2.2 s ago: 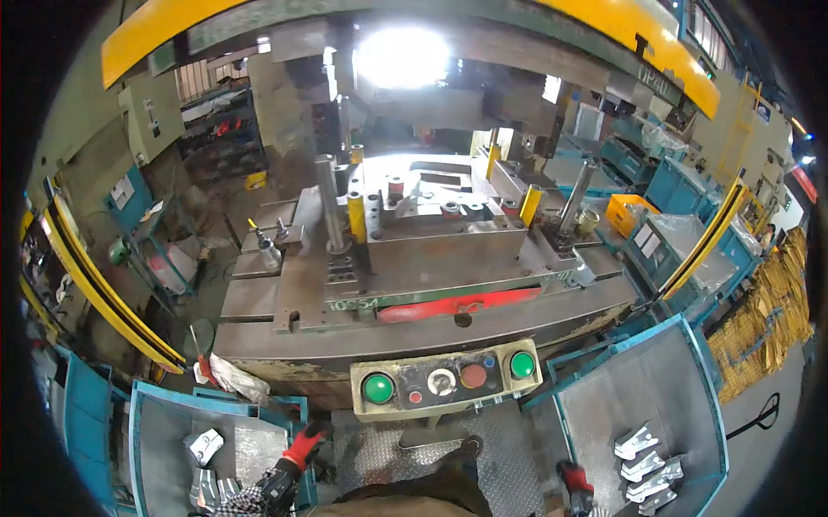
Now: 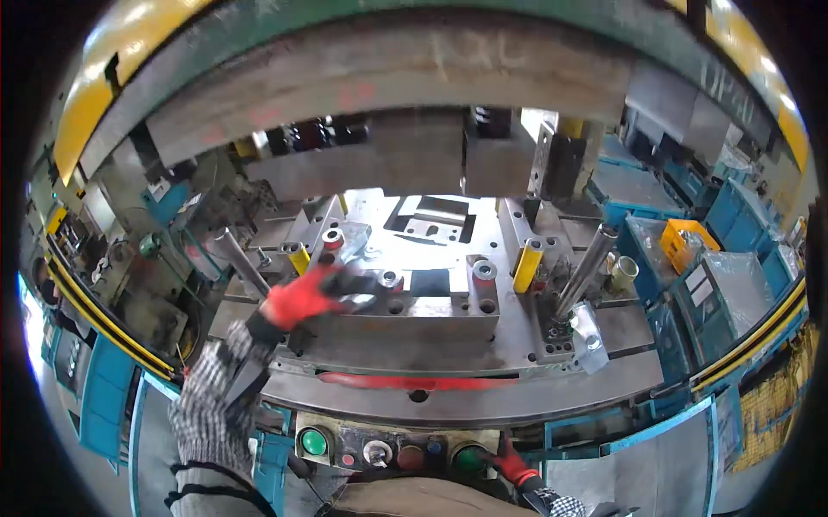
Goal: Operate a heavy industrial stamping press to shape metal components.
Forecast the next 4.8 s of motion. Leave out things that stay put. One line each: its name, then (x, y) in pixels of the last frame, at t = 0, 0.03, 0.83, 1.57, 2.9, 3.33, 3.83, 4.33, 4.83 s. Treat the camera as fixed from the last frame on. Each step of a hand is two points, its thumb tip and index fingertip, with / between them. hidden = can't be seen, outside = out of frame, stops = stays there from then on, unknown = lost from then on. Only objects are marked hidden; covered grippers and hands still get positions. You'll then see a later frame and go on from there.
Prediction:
stamped silver metal bracket: (392, 255) (392, 255) (414, 268) (395, 427) (394, 422) (385, 421) stops
stamped silver metal bracket: (587, 339) (587, 339) (587, 328) (588, 320) (382, 259) stops
left hand: (348, 314)/(355, 271) (367, 296)/(376, 246) (408, 306)/(436, 220) (404, 436)/(420, 398) (378, 444)/(382, 399) (287, 425)/(274, 404) (292, 424)/(302, 425) (289, 424)/(301, 427) (301, 433)/(300, 422)
right hand: (478, 454)/(494, 430) (480, 455)/(495, 431) (577, 354)/(608, 324) (581, 346)/(599, 314) (415, 263)/(400, 232) (461, 329)/(450, 311) (505, 444)/(493, 443) (508, 442)/(495, 436) (504, 439)/(503, 432)

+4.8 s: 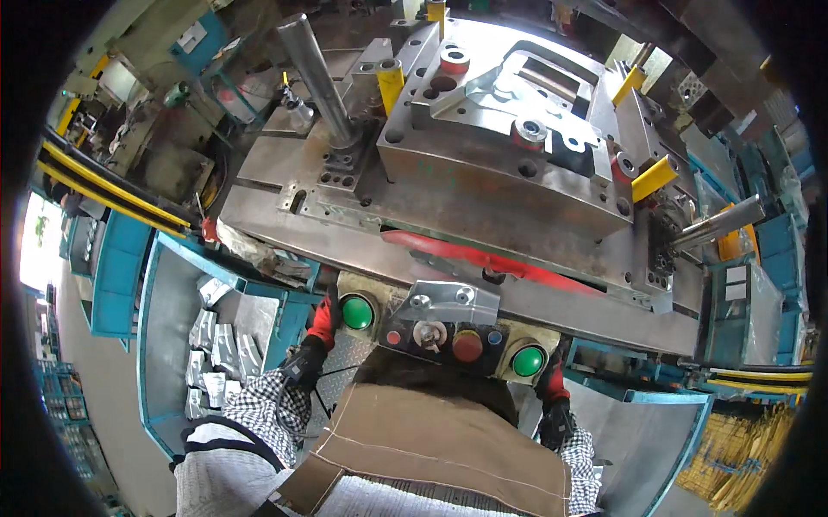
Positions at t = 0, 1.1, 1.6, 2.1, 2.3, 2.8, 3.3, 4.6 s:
stamped silver metal bracket: (510, 102) (510, 102) (510, 102) (510, 102) (510, 102) (510, 102) (510, 102) (444, 316)
stamped silver metal bracket: hidden (661, 282) (661, 282) (661, 282) (661, 282) (661, 282) (661, 282) (669, 267)
left hand: (335, 295)/(335, 281) (345, 316)/(336, 292) (343, 318)/(331, 288) (352, 316)/(337, 290) (348, 314)/(335, 287) (345, 314)/(336, 288) (458, 180)/(493, 131) (458, 345)/(485, 291)
right hand: (553, 353)/(549, 343) (518, 365)/(537, 337) (516, 367)/(538, 336) (517, 365)/(538, 341) (515, 365)/(543, 339) (516, 367)/(549, 338) (522, 364)/(537, 339) (653, 286)/(674, 265)

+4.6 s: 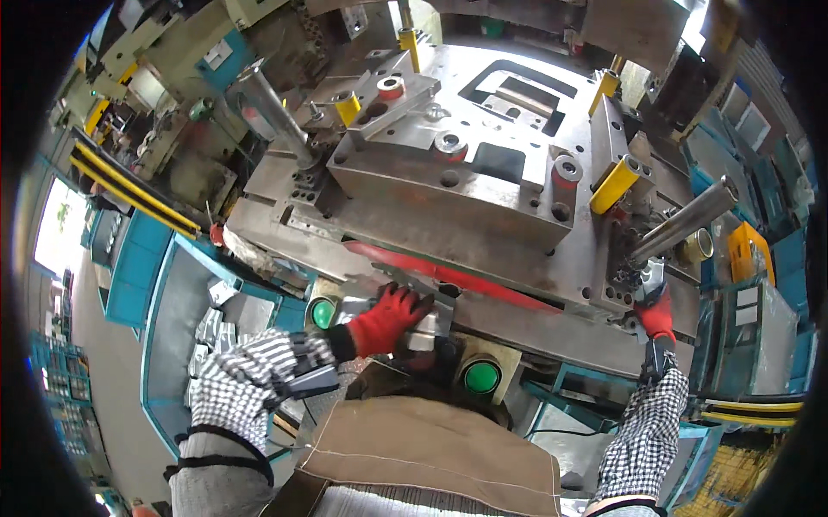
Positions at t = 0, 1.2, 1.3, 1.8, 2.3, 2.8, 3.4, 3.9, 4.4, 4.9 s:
stamped silver metal bracket: (651, 280) (650, 196) (556, 106) (421, 111) (444, 119) (448, 117) (448, 117) (448, 117) (448, 117) (467, 114)
left hand: (404, 350)/(428, 300) (385, 319)/(389, 281) (382, 318)/(384, 282) (331, 318)/(321, 279) (331, 313)/(314, 280) (338, 318)/(338, 306) (332, 311)/(332, 303) (328, 314)/(329, 304) (311, 310)/(314, 301) (477, 145)/(522, 103)
right hand: (633, 303)/(658, 278) (654, 302)/(679, 266) (597, 198)/(597, 140) (482, 146)/(458, 120) (465, 116)/(467, 94) (518, 406)/(528, 386) (469, 376)/(503, 369) (467, 373)/(502, 367) (468, 377)/(495, 356) (496, 379)/(517, 368)

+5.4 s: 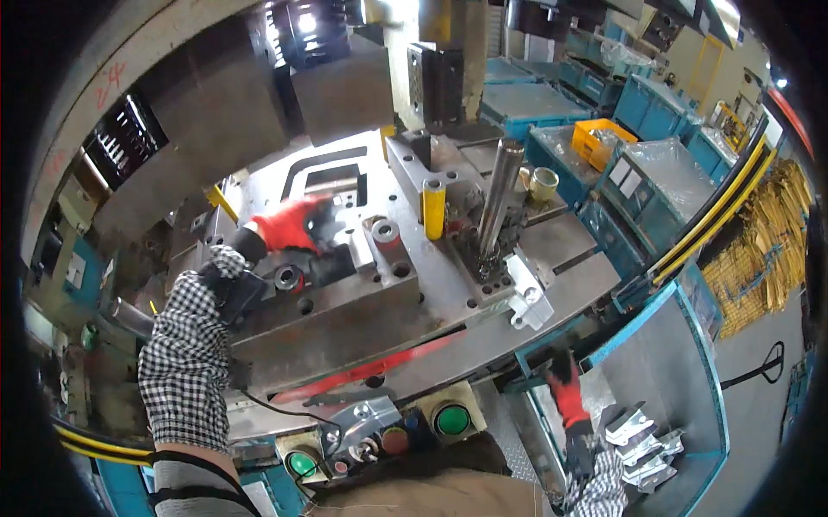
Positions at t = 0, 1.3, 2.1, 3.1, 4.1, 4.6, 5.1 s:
stamped silver metal bracket: (317, 233) (371, 406) (364, 413) stops
stamped silver metal bracket: (528, 292) (578, 301) (296, 234) (297, 243) stops
left hand: (318, 255)/(331, 196) (373, 418)/(386, 384) (331, 445)/(310, 407) (293, 466)/(268, 454) (303, 453)/(288, 442) (303, 452)/(283, 439) (259, 400)/(262, 384)
right hand: (542, 375)/(562, 349) (577, 343)/(599, 305) (339, 233)/(309, 198) (371, 320)/(353, 303) (456, 415)/(463, 387) (453, 418)/(465, 389) (457, 417)/(458, 389)

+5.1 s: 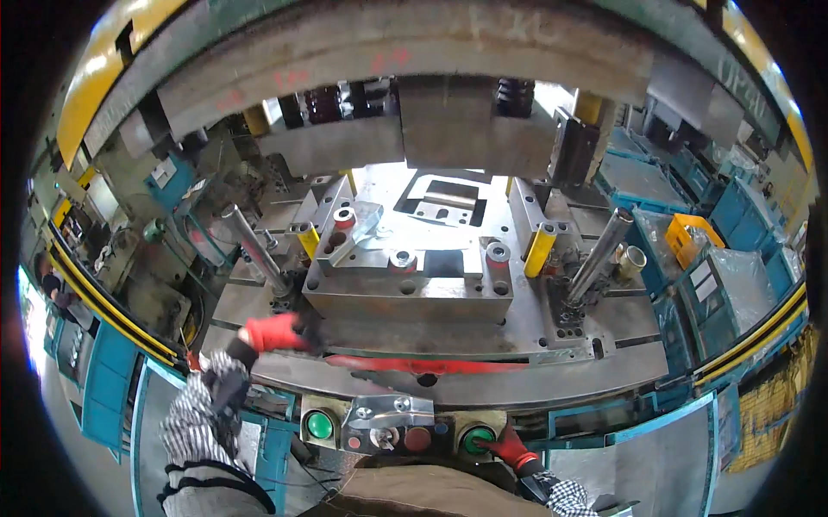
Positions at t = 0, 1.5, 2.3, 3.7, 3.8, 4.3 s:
stamped silver metal bracket: (399, 235) (390, 413) (398, 410) (406, 434) (406, 434) hidden
left hand: (305, 357)/(313, 344) (396, 436)/(407, 385) (382, 413)/(394, 381) outside outside outside
right hand: (474, 441)/(484, 416) (480, 433)/(497, 404) (527, 468)/(533, 463) outside outside outside

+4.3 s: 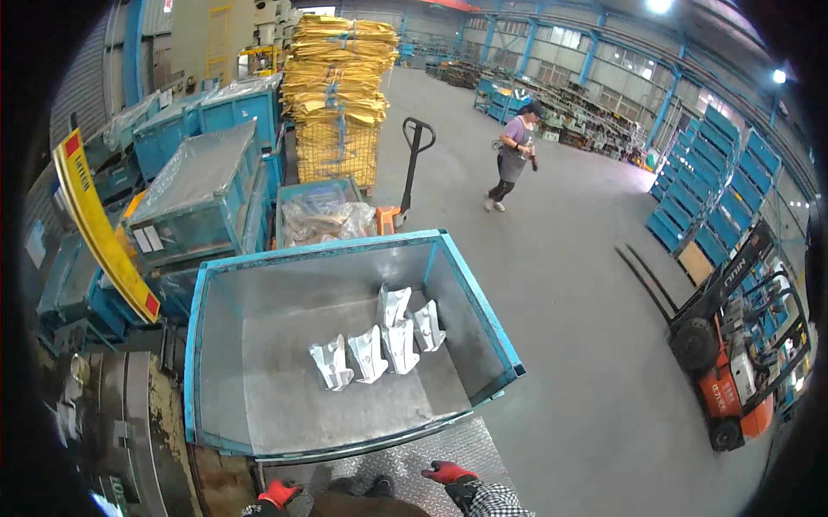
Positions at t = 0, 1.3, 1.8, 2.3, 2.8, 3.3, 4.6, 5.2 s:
stack of nested silver metal brackets: (331, 362) (317, 362) (303, 360) (294, 356) (300, 366) (280, 375) (282, 401) (327, 432)
left hand: (301, 483)/(294, 480) (300, 352)/(299, 349) (281, 351)/(266, 346) (317, 341)/(309, 340) (299, 343)/(296, 341) (265, 366)/(261, 360) (262, 393)/(266, 398) (304, 436)/(301, 431)
right hand: (417, 472)/(430, 462) (345, 375)/(344, 376) (310, 374)/(322, 369) (322, 372)/(327, 378) (313, 376)/(305, 380) (300, 389)/(297, 390) (307, 392)/(302, 399) (350, 437)/(347, 432)

